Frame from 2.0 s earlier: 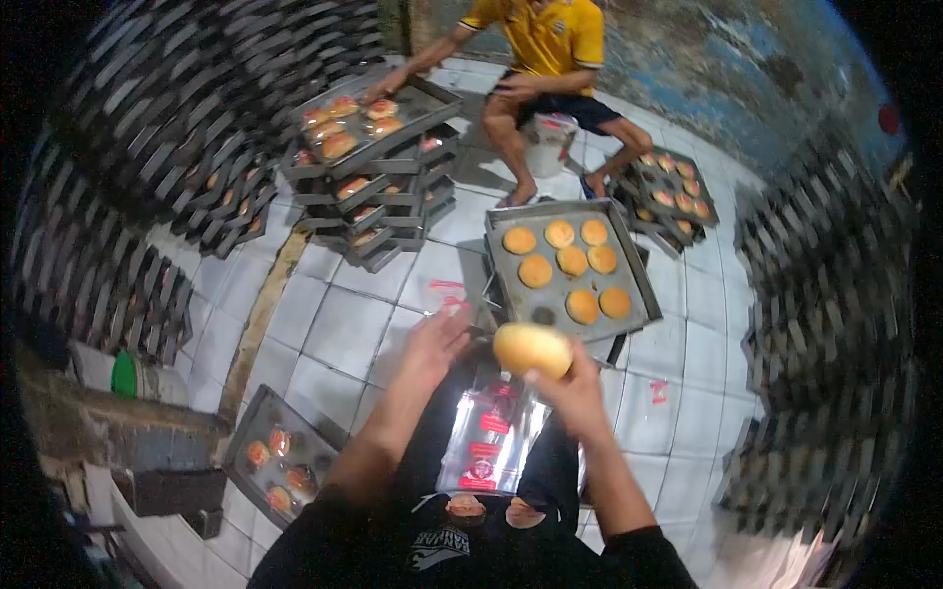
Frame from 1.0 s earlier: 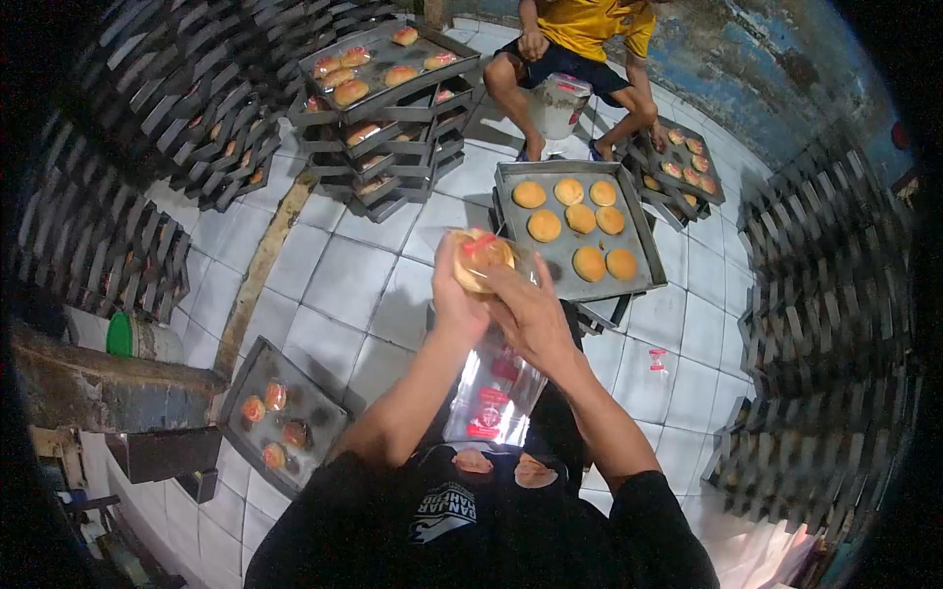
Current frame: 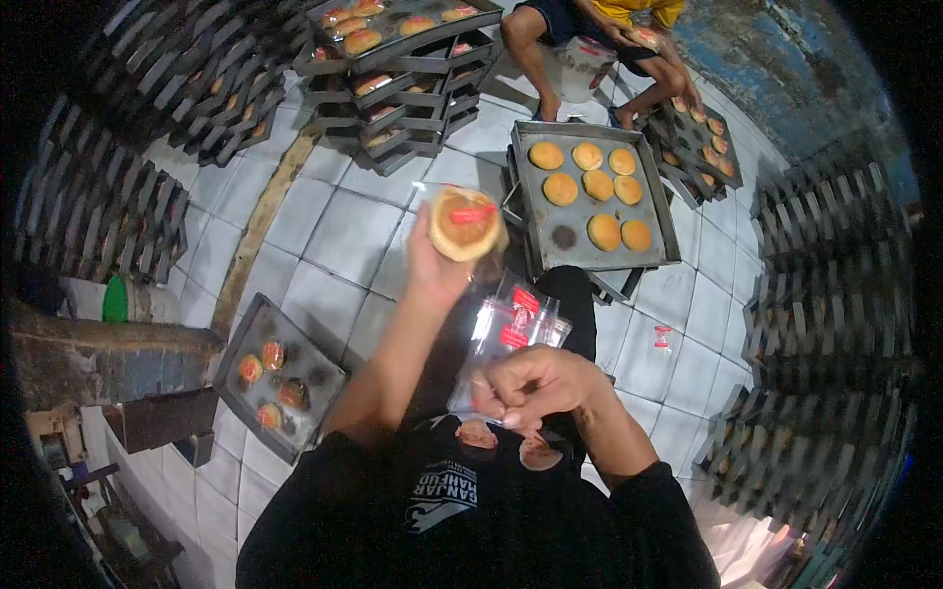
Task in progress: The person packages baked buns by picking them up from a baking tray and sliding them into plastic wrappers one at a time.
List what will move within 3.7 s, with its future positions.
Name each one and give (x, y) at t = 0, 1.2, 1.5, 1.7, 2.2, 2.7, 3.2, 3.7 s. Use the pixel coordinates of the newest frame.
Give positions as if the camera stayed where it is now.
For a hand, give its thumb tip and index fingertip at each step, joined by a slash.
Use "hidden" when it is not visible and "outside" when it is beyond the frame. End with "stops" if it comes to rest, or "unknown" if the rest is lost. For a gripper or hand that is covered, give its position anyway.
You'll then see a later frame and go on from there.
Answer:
round golden bun: (464, 222) (514, 278) (503, 259) (503, 260) (501, 261) (484, 301) (504, 288) (503, 296)
clear wrapper with red label: (467, 224) (514, 279) (503, 259) (503, 261) (500, 264) (483, 299) (502, 289) (502, 296)
left hand: (417, 203)/(464, 191) (478, 229)/(493, 238) (462, 218)/(482, 213) (461, 209)/(487, 213) (463, 213)/(472, 225) (447, 234)/(462, 240) (458, 219)/(476, 229) (456, 219)/(474, 230)
right hand: (493, 382)/(506, 371) (550, 232)/(552, 252) (558, 236)/(553, 240) (560, 233)/(553, 244) (556, 220)/(555, 241) (566, 269)/(549, 273) (563, 231)/(561, 258) (556, 234)/(555, 243)

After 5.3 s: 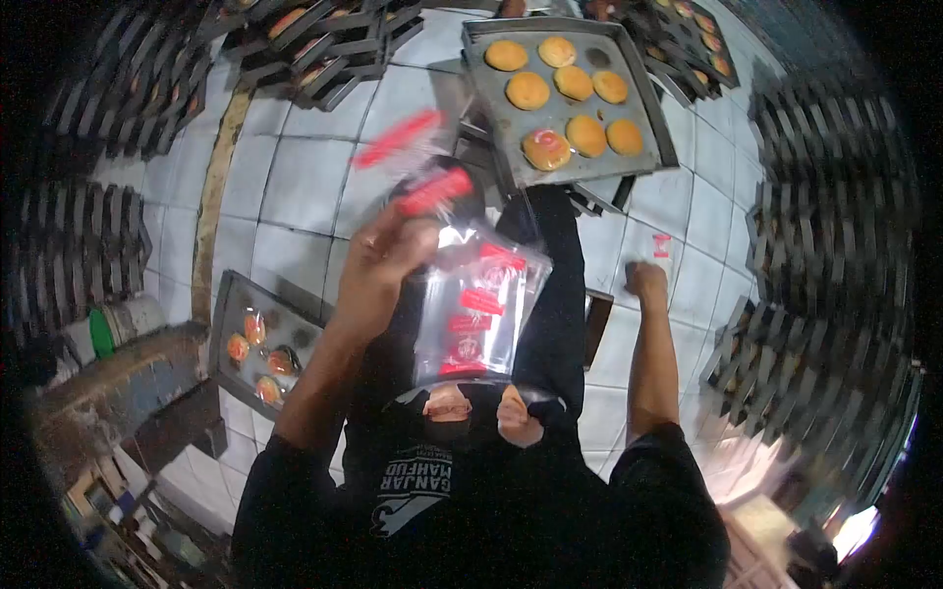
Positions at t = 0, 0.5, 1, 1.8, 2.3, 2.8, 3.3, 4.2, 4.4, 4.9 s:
round golden bun: (585, 135) (581, 126) (592, 133) (422, 189) (428, 142) (372, 160) (409, 187) (443, 213) (502, 219) (596, 137)
clear wrapper with red label: (417, 169) (445, 153) (416, 130) (418, 162) (429, 149) (371, 170) (397, 199) (431, 221) (498, 227) (601, 140)
left hand: (440, 241)/(456, 238) (444, 193)/(443, 189) (402, 138)/(417, 138) (396, 168)/(407, 139) (341, 126)/(424, 105) (305, 166)/(360, 139) (326, 178)/(399, 160) (377, 225)/(397, 231) (436, 216)/(447, 213) (448, 307)/(473, 288)
right hand: (616, 237)/(615, 238) (574, 128)/(593, 128) (579, 167)/(589, 133) (439, 238)/(425, 185) (409, 324)/(431, 318) (491, 491)/(494, 458) (477, 249)/(497, 225) (478, 250)/(482, 271) (511, 250)/(516, 219) (532, 307)/(547, 256)

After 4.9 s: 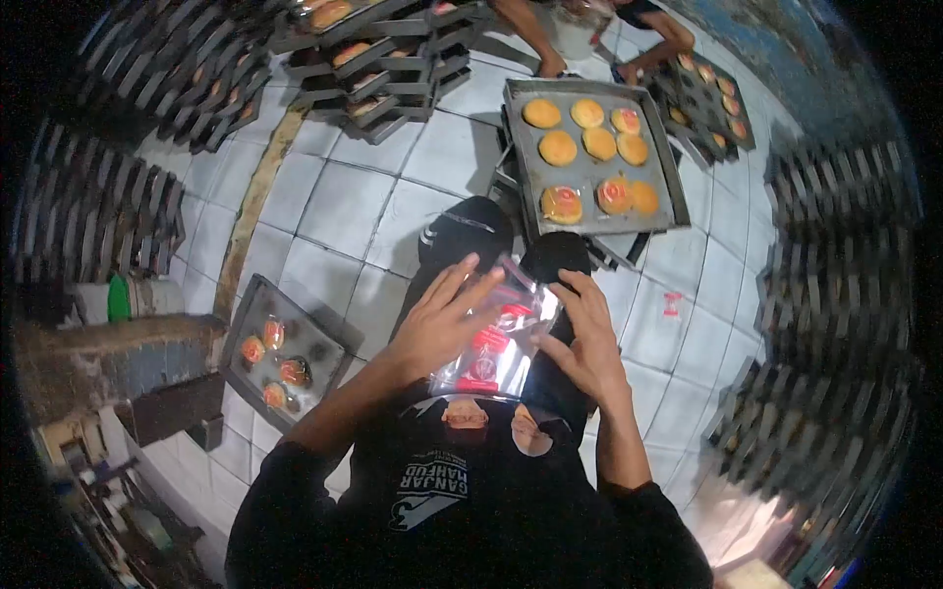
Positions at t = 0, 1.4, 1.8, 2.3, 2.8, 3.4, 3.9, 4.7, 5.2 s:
round golden bun: (557, 147) (556, 152) (553, 130) (541, 232) (463, 197) (427, 179) (464, 198) (460, 200) (463, 248)
clear wrapper with red label: hidden (455, 241) (451, 206) (503, 186) (471, 194) (435, 183) (466, 204) (464, 207) (468, 246)
left hand: (471, 325)/(495, 310) (458, 198)/(465, 202) (435, 186)/(454, 189) (496, 179)/(517, 183) (443, 197)/(469, 178) (373, 174)/(421, 155) (409, 183)/(448, 173) (403, 180)/(455, 173) (416, 214)/(453, 205)
right hand: (544, 331)/(560, 287) (563, 139)/(567, 148) (562, 126)/(558, 127) (530, 260)/(546, 238) (481, 250)/(468, 208) (445, 397)/(469, 381) (445, 290)/(478, 298) (457, 280)/(470, 273) (493, 265)/(502, 247)

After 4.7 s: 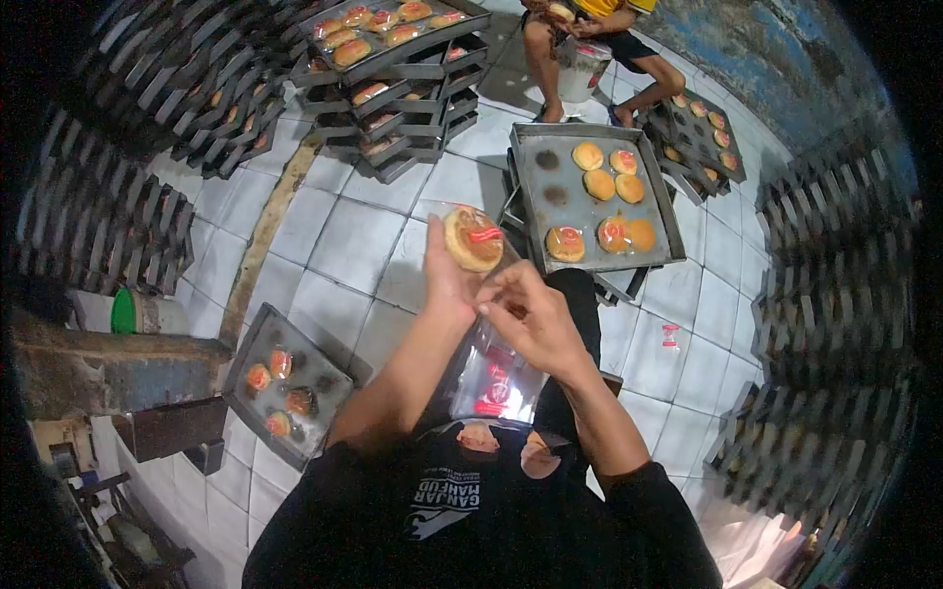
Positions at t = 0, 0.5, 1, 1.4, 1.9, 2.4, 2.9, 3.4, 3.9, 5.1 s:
round golden bun: (473, 239) (477, 284) (501, 266) (499, 279) (552, 198) stops
round golden bun: (641, 234) (641, 234) (641, 234) (641, 234) (641, 234) (641, 234) (637, 232) (661, 234) (534, 278) (493, 265)
clear wrapper with red label: (476, 246) (480, 282) (501, 264) (499, 279) (552, 196) stops
clear wrapper with red label: hidden hidden hidden hidden hidden (483, 272) (474, 255) (463, 205) (492, 232) (487, 239)
left hand: (432, 217)/(477, 212) (448, 247)/(478, 240) (449, 227)/(458, 240) (457, 270)/(465, 273) (489, 347)/(511, 329) (484, 286)/(489, 287) (496, 246)/(494, 247) (474, 216)/(483, 218) (500, 239)/(522, 240) (465, 259)/(489, 246)
right hand: (486, 305)/(497, 299) (517, 293)/(524, 277) (550, 237)/(557, 266) (533, 300)/(523, 308) (540, 333)/(550, 302) (624, 316)/(624, 309) (633, 226)/(645, 238) (669, 244)/(664, 217) (542, 308)/(548, 281) (490, 313)/(479, 274)

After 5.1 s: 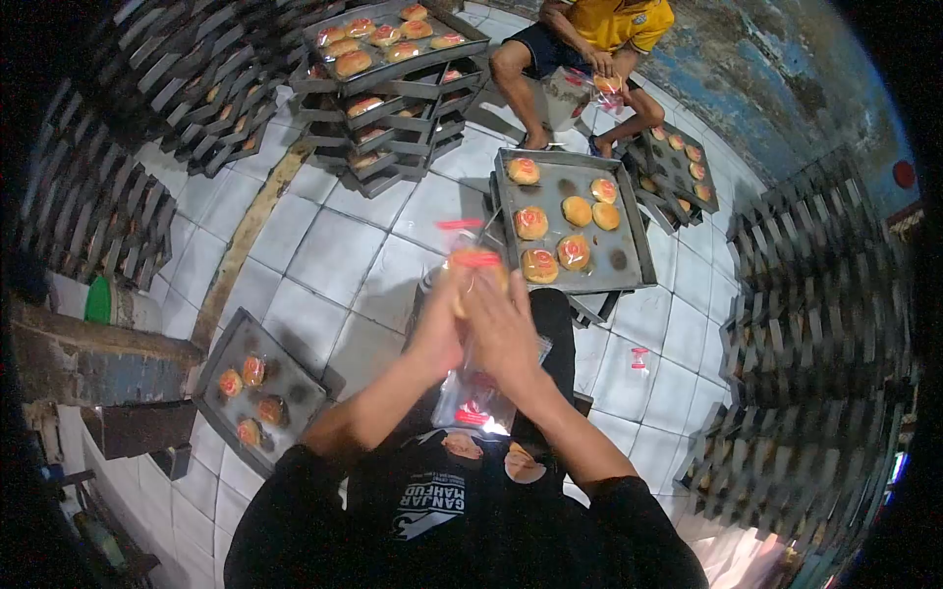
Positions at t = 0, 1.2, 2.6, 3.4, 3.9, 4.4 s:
round golden bun: (477, 280) (457, 306) (617, 260) stops
clear wrapper with red label: (470, 256) (459, 307) (618, 257) stops
stack of clear printed wrappers: (480, 392) (480, 392) (480, 392) (483, 374) (482, 393) (495, 344)
left hand: (455, 271)/(477, 261) (433, 258)/(459, 257) (479, 351)/(488, 330) (478, 357)/(476, 356) (480, 382)/(480, 358) (476, 336)/(476, 303)
right hand: (475, 324)/(466, 286) (488, 315)/(501, 294) (572, 332)/(588, 302) (537, 351)/(554, 321) (514, 362)/(501, 336) (526, 371)/(530, 343)

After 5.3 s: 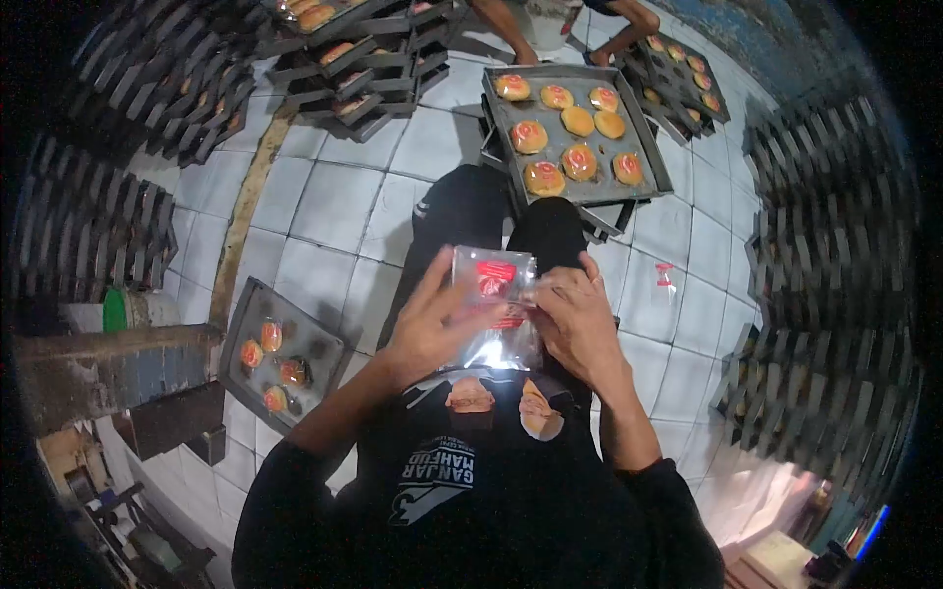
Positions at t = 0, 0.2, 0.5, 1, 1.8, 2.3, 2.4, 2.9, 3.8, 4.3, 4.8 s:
round golden bun: (578, 121) (578, 121) (578, 121) (572, 121) (582, 144) (525, 175) (508, 173) (460, 130) (414, 152) (420, 156) (427, 159)
clear wrapper with red label: (498, 312) (534, 283) (462, 146) (439, 205) (476, 138) (484, 129) (485, 134) (473, 137) (419, 158) (422, 158) (431, 163)
left hand: (478, 315)/(491, 290) (491, 286)/(493, 289) (464, 172)/(477, 184) (445, 212)/(447, 225) (463, 158)/(477, 166) (488, 141)/(504, 141) (486, 152)/(503, 142) (445, 130)/(466, 120) (386, 146)/(421, 135) (377, 152)/(418, 135) (387, 149)/(424, 136)
right hand: (536, 317)/(536, 289) (602, 263)/(595, 259) (606, 233)/(607, 225) (564, 111)/(573, 108) (607, 142)/(586, 134) (524, 209)/(533, 180) (505, 205)/(514, 170) (474, 178)/(462, 151) (465, 268)/(496, 262) (466, 228)/(482, 224) (470, 219)/(482, 209)

